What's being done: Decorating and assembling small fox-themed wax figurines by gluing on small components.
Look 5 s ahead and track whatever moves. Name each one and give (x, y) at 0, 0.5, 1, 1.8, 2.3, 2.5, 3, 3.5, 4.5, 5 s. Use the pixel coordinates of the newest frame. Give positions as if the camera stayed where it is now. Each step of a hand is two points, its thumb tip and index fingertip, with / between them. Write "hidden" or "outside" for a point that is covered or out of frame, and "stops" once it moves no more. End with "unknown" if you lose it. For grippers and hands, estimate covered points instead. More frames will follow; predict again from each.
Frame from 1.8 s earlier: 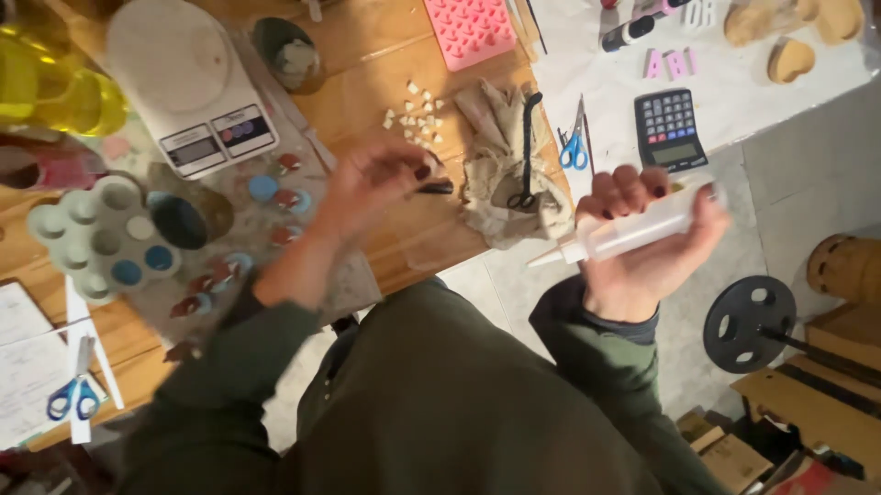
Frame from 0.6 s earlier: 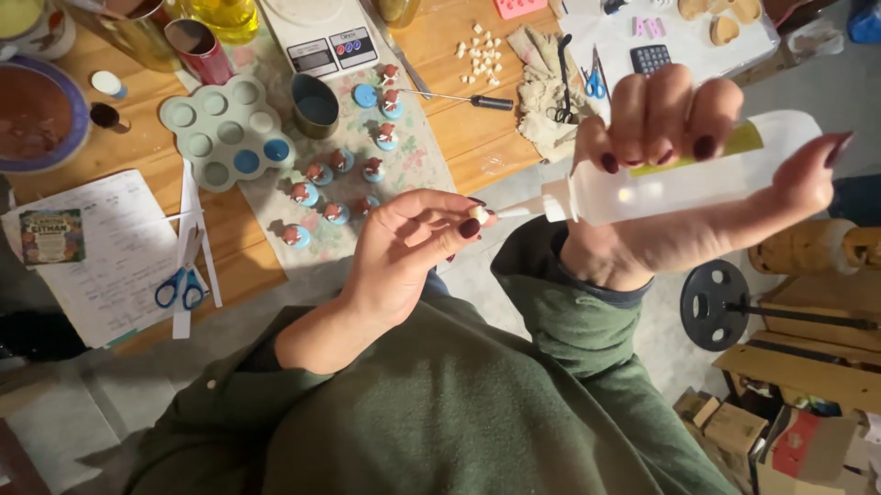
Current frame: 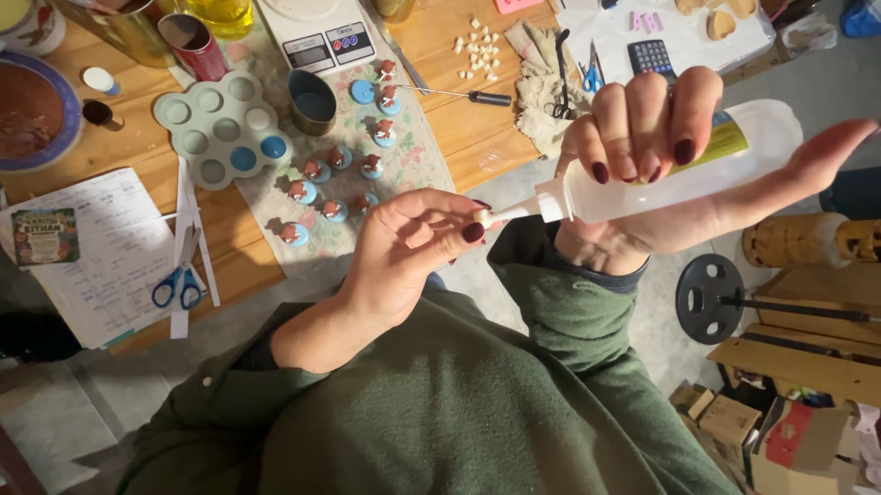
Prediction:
clear glue bottle: (668, 172) (676, 175) (685, 183) (708, 197) (710, 172) (709, 127) (500, 179) (473, 150) (485, 138) (487, 138)
small white wax piece: (483, 217) (480, 216) (484, 219) (482, 215) (477, 212) (449, 207) (368, 243) (422, 228) (455, 175) (465, 167)
left hand: (467, 236)/(473, 211) (466, 233)/(471, 211) (470, 235)/(475, 212) (472, 229)/(475, 208) (469, 227)/(470, 207) (438, 224)/(441, 201) (362, 257)/(356, 241) (422, 240)/(412, 228) (454, 179)/(451, 163) (471, 184)/(469, 147)
right hand: (880, 153)/(680, 158) outside/(682, 173) outside/(694, 178) outside/(722, 195) outside/(738, 155) (817, 107)/(715, 85) (506, 193)/(495, 182) (476, 162)/(487, 132) (493, 157)/(494, 131) (476, 182)/(477, 168)

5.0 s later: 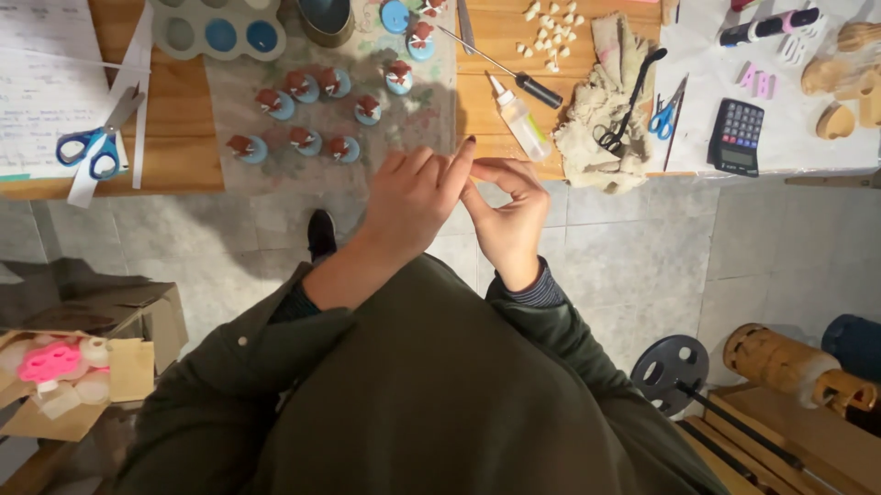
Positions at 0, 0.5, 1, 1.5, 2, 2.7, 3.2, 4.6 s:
small white wax piece: (452, 160) (472, 153) (453, 116) (441, 65) (423, 51) hidden hidden hidden
left hand: (453, 180)/(467, 139) (468, 163)/(488, 138) (446, 113)/(469, 94) (401, 15)/outside (415, 22)/(415, 9) (417, 26)/(407, 24) stops
right hand: (459, 182)/(468, 166) (470, 166)/(477, 152) (448, 129)/(458, 120) (441, 73)/(446, 63) (423, 56)/(430, 48) (422, 54)/(428, 46) (429, 65)/(434, 51) (434, 78)/(425, 45)

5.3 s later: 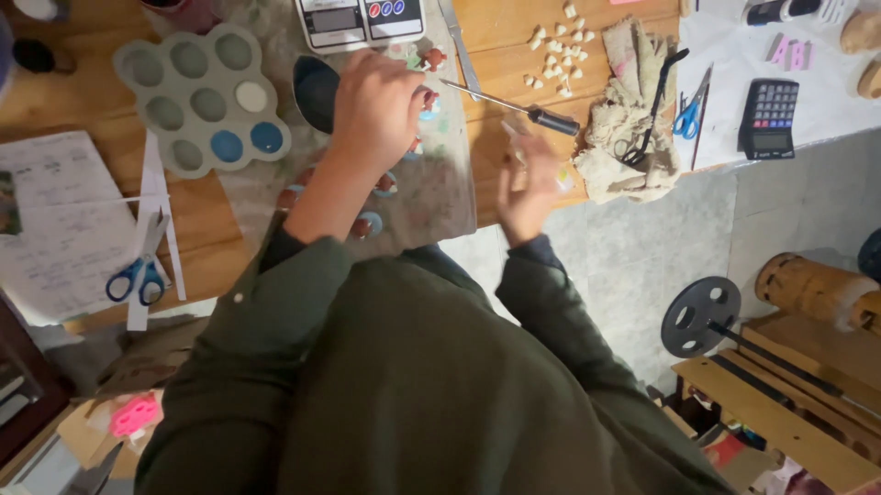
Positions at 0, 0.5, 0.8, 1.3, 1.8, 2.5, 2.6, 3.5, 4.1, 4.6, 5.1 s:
clear glue bottle: (541, 159) (555, 157) (647, 190) (696, 208) (696, 200) (686, 199) (686, 200) (706, 213) (739, 462) (817, 386) outside
small white wax piece: hidden hidden hidden hidden hidden hidden hidden (839, 329) (664, 435) (781, 362) (836, 284)
left hand: (423, 96)/(419, 89) (386, 180)/(385, 177) (524, 228)/(504, 236) (556, 67)/(558, 63) (562, 56)/(560, 44) (562, 58)/(567, 57) (562, 59)/(564, 60) (807, 324)/(853, 319) (648, 423)/(700, 433) (753, 354)/(843, 334) (817, 292)/(837, 272)
right hand: (510, 164)/(520, 140) (553, 180)/(580, 157) (627, 208)/(648, 196) (681, 228)/(697, 215) (681, 219)/(697, 206) (673, 219)/(688, 204) (674, 220)/(688, 206) (686, 239)/(689, 217) (657, 409)/(710, 413) (741, 336)/(804, 356) (834, 292)/outside

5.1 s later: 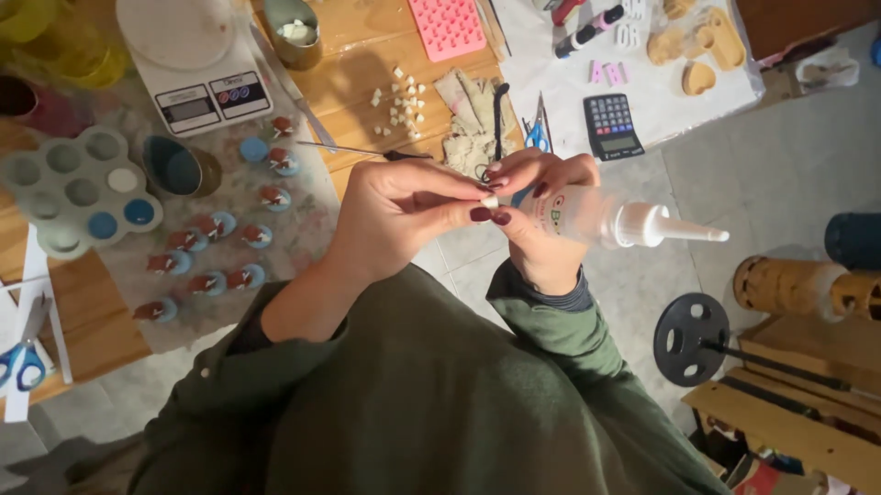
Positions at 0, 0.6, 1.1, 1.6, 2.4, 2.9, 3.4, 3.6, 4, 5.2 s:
clear glue bottle: (599, 219) (535, 172) (479, 331) outside (512, 442) (412, 430) (394, 460) (411, 463) (414, 473) outside
small white wax piece: (490, 202) (398, 215) (275, 351) (207, 394) (249, 385) (255, 396) (258, 387) (255, 392) stops
left hand: (474, 212)/(481, 191) (376, 224)/(392, 204) (260, 361)/(266, 346) (203, 404)/(191, 394) (237, 392)/(240, 380) (244, 402)/(247, 391) (249, 397)/(248, 383) stops
right hand: (490, 209)/(544, 186) (534, 174)/(555, 161) (613, 338)/(558, 312) outside outside/(594, 430) (641, 493)/(476, 402) outside/(464, 439) outside/(473, 438) outside/(479, 442) outside/(460, 476)

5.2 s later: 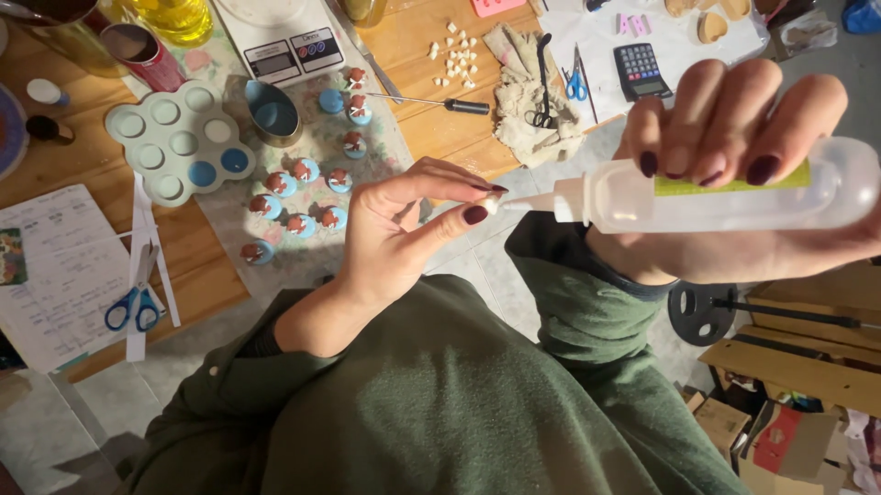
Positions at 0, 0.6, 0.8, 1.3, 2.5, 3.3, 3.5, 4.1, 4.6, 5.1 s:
clear glue bottle: (716, 193) (707, 192) (714, 185) (715, 170) (473, 132) (493, 114) stops
small white wax piece: (490, 206) (487, 202) (489, 209) (480, 202) (475, 223) hidden hidden (457, 220) (461, 218) (455, 201)
fox figurine on blue base: (333, 219) (333, 219) (333, 219) (333, 219) (333, 219) (333, 219) (333, 219) (333, 219) (362, 203) (416, 174)
left hand: (476, 215)/(480, 197) (474, 215)/(478, 200) (477, 222)/(481, 204) (470, 211)/(474, 197) (473, 228)/(460, 215) (456, 225)/(435, 203) (458, 230)/(437, 205) (382, 231)/(347, 223) (377, 212)/(355, 207) (426, 191)/(409, 177)
right hand: outside/(754, 172) outside/(747, 173) outside/(749, 167) outside/(771, 148) (490, 151)/(485, 120) (461, 231)/(458, 221) (459, 229)/(456, 223) (459, 226)/(460, 217) (463, 224)/(463, 215) (462, 205)/(465, 190)

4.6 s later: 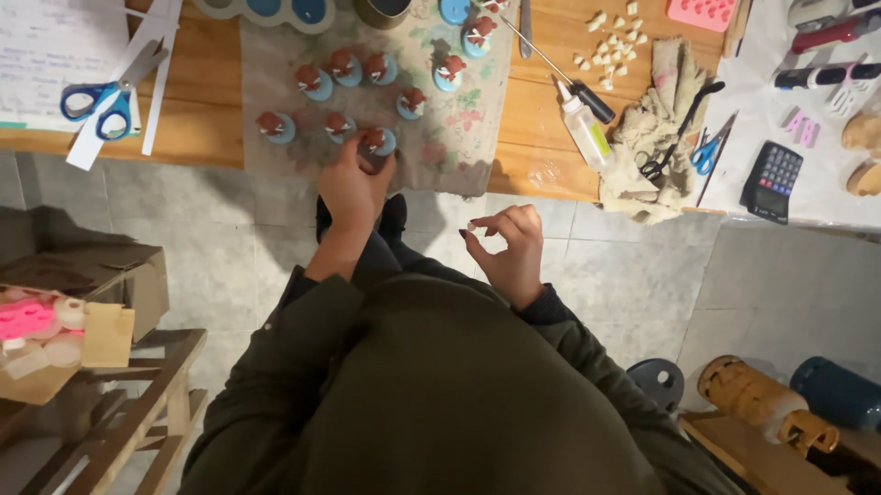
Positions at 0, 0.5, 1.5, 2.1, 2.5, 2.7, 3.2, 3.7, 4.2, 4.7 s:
small white wax piece: (471, 227) (477, 203) (460, 147) (460, 146) hidden hidden hidden hidden hidden hidden
fox figurine on blue base: (379, 140) (454, 148) (446, 144) (448, 143) (450, 143) (451, 143) (452, 144) (452, 138) (482, 77) (484, 78)
left hand: (393, 154)/(372, 133) (457, 165)/(448, 139) (451, 166)/(445, 134) (453, 163)/(446, 134) (454, 163)/(446, 135) (454, 164)/(446, 135) (455, 164)/(447, 136) (420, 186)/(411, 143) (423, 185)/(419, 148) (416, 190)/(413, 166)
right hand: (469, 233)/(475, 226) (482, 210)/(494, 200) (460, 161)/(467, 147) (466, 159)/(470, 143) (464, 154)/(469, 145) (464, 154)/(469, 146) (479, 154)/(487, 136) (445, 160)/(475, 113) (469, 95)/(512, 59) (477, 155)/(510, 131)

